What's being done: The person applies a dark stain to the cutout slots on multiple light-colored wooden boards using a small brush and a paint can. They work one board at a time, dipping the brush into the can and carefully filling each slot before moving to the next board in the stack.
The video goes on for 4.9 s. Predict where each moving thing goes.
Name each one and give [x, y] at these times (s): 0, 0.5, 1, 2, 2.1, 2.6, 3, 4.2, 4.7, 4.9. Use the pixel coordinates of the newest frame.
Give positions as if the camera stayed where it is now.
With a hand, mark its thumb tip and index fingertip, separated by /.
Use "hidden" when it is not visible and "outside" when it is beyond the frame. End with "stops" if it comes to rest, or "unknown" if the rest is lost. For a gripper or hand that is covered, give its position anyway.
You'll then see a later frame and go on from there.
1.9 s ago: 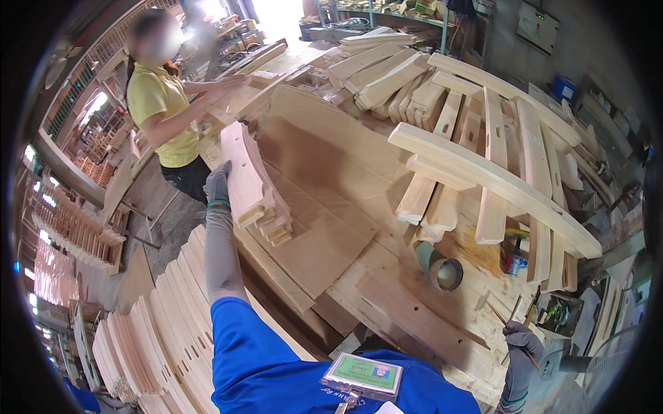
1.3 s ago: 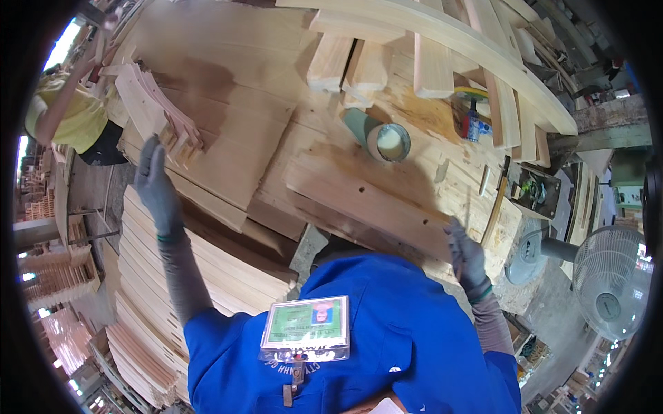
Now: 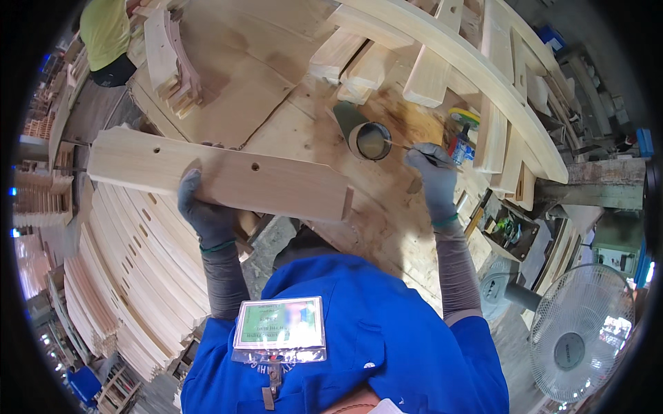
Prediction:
thin wooden-handled brush: [420, 153] [406, 153] [417, 190] [418, 233] [424, 225] [409, 237] [398, 253] [405, 155] [406, 157] [423, 175]
wooden board with two holes: [218, 176] [215, 181] [220, 178] [228, 170] [222, 167] [217, 198] [216, 198] [248, 179] [253, 198] [257, 211]
left hand: [193, 179]/[202, 151] [179, 180]/[186, 157] [179, 176]/[179, 166] [219, 179]/[191, 156] [203, 173]/[186, 155] [166, 160]/[167, 165] [169, 158]/[170, 162] [240, 192]/[235, 190] [249, 206]/[243, 203] [255, 218]/[245, 215]
right hand: [413, 151]/[414, 144] [415, 152]/[411, 151] [430, 181]/[423, 184] [426, 238]/[432, 232] [434, 232]/[436, 227] [414, 241]/[417, 237] [404, 261]/[415, 256] [394, 152]/[396, 151] [419, 155]/[412, 153] [441, 166]/[433, 166]

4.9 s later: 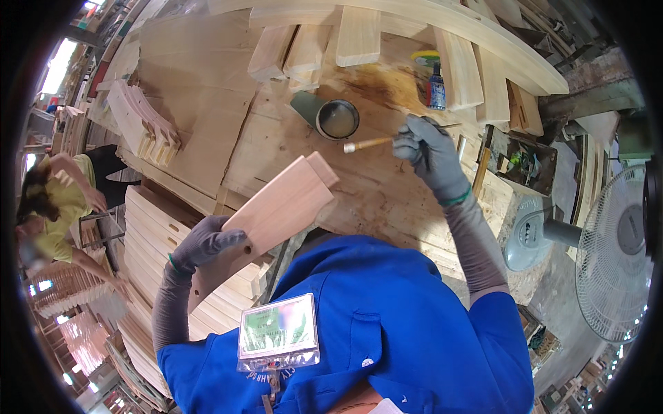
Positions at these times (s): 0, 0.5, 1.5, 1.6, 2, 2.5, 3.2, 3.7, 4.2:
thin wooden-handled brush: [399, 138] [439, 178] [466, 195] [470, 191] [459, 200] [453, 213] [468, 191] [469, 175] [438, 168]
wooden board with two holes: [255, 226] [294, 245] [294, 234] [286, 224] [276, 225] [277, 228] [100, 154] [142, 121] [119, 146]
left hand: [243, 235]/[243, 233] [275, 257]/[270, 244] [269, 263]/[261, 231] [263, 251]/[257, 224] [247, 238]/[253, 214] [248, 240]/[257, 219] [140, 159]/[128, 154] [175, 139]/[162, 131] [115, 146]/[120, 140]
right hand: [416, 121]/[408, 124] [451, 171]/[450, 167] [482, 199]/[480, 191] [487, 196]/[485, 188] [473, 198]/[472, 194] [461, 220]/[466, 210] [480, 203]/[490, 191] [480, 190]/[487, 174] [450, 179]/[458, 169]

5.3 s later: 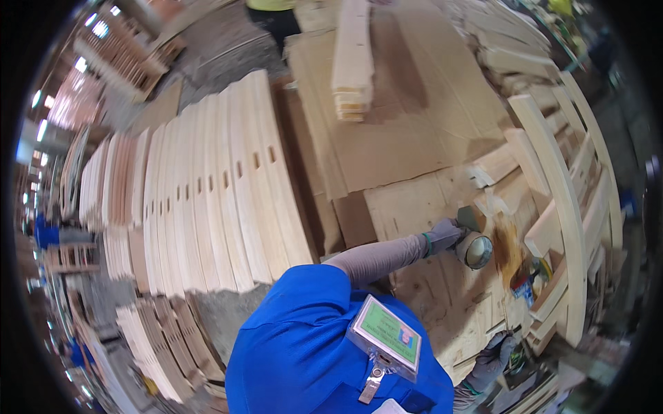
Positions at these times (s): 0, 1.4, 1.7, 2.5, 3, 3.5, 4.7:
thin wooden-handled brush: [504, 333] [215, 269] [195, 233] [160, 230] [231, 172] [287, 145] [279, 145]
round can with green base plate: [473, 246] [163, 264] [152, 240] [129, 202] [176, 191] [184, 195] [194, 179]
left hand: [467, 229]/[466, 234] [162, 267]/[163, 258] [151, 248]/[150, 239] [131, 208]/[133, 210] [168, 200]/[170, 194] [173, 201]/[176, 196] [183, 188]/[186, 183]
right hand: [510, 343]/[511, 334] [207, 264]/[203, 268] [189, 237]/[191, 236] [163, 238]/[164, 236] [234, 180]/[237, 180] [282, 141]/[287, 145] [274, 144]/[278, 146]

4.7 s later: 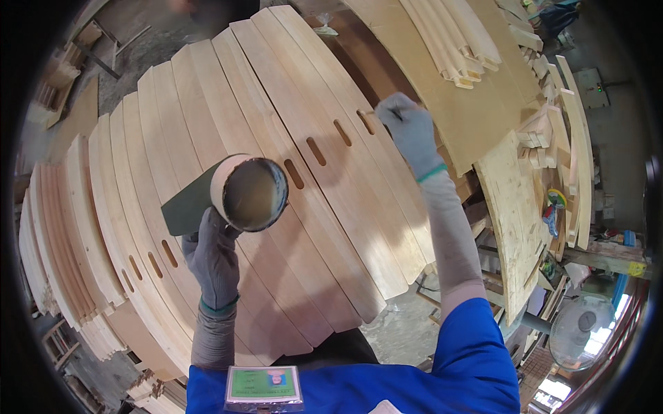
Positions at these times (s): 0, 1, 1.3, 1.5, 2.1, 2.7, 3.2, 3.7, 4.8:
thin wooden-handled brush: [394, 110] [391, 262] [373, 267] [381, 152] [372, 126] [373, 100] [387, 210] [356, 279] [339, 140]
round can with green base plate: [241, 194] [291, 209] [271, 192] [244, 198] [251, 204] [259, 201] [266, 198] [269, 199] [240, 194]
left hand: [212, 220]/[212, 206] [250, 239]/[218, 201] [237, 226]/[212, 196] [225, 224]/[204, 201] [229, 225]/[212, 204] [236, 225]/[216, 203] [238, 224]/[223, 199] [241, 235]/[224, 208] [221, 220]/[207, 201]
right hand: [385, 108]/[390, 111] [380, 273]/[404, 267] [372, 266]/[395, 262] [390, 158]/[395, 160] [358, 121]/[371, 129] [354, 104]/[366, 109] [374, 207]/[384, 201] [361, 291]/[375, 291] [324, 137]/[339, 142]

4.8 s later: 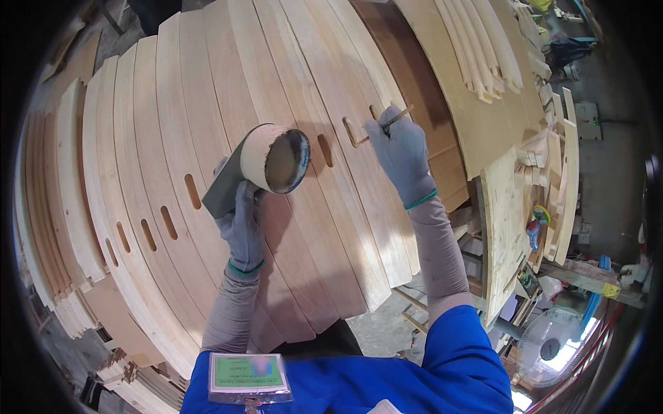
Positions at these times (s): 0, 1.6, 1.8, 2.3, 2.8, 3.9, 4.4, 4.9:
thin wooden-handled brush: [383, 125] [456, 171] [446, 213] [451, 189] [373, 102] [347, 98] [382, 217] [398, 219]
round can with green base plate: [268, 161] [339, 170] [343, 161] [355, 175] [281, 233] [278, 228] [286, 225] [289, 223]
left hand: [243, 187]/[228, 165] [315, 211]/[296, 196] [340, 210]/[322, 199] [354, 214]/[321, 206] [280, 269]/[266, 264] [282, 264]/[270, 258] [293, 267]/[276, 261] [292, 266]/[287, 256]
right hand: [369, 119]/[381, 127] [432, 168]/[446, 165] [444, 220]/[453, 221] [450, 193]/[465, 184] [368, 102]/[364, 100] [342, 111]/[338, 106] [384, 221]/[390, 221] [395, 220]/[409, 218]

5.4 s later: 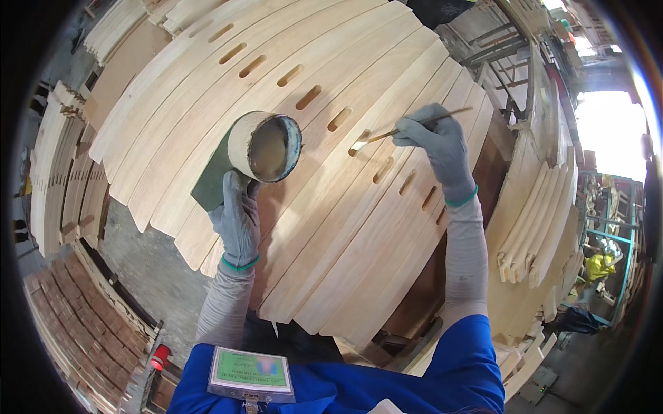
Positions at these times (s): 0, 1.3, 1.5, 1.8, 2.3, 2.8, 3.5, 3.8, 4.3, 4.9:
thin wooden-handled brush: [411, 126] [425, 117] [410, 166] [347, 230] [364, 225] [376, 95] [371, 104] [389, 88] [361, 175] [339, 210]
round can with green base plate: [258, 149] [261, 146] [280, 151] [275, 144] [285, 141] [251, 125] [251, 127] [248, 123] [263, 132] [260, 127]
left hand: [227, 178]/[223, 165] [230, 177]/[236, 169] [243, 181]/[241, 163] [244, 180]/[240, 168] [244, 173]/[233, 152] [222, 156]/[220, 144] [223, 156]/[221, 146] [219, 150]/[220, 138] [222, 171]/[226, 163] [229, 167]/[223, 154]
right hand: [406, 124]/[408, 122] [416, 118]/[414, 110] [394, 165]/[405, 156] [341, 238]/[346, 233] [360, 229]/[380, 228] [367, 91]/[371, 95] [355, 106]/[365, 109] [374, 85]/[378, 92] [344, 174]/[354, 168] [334, 218]/[356, 218]

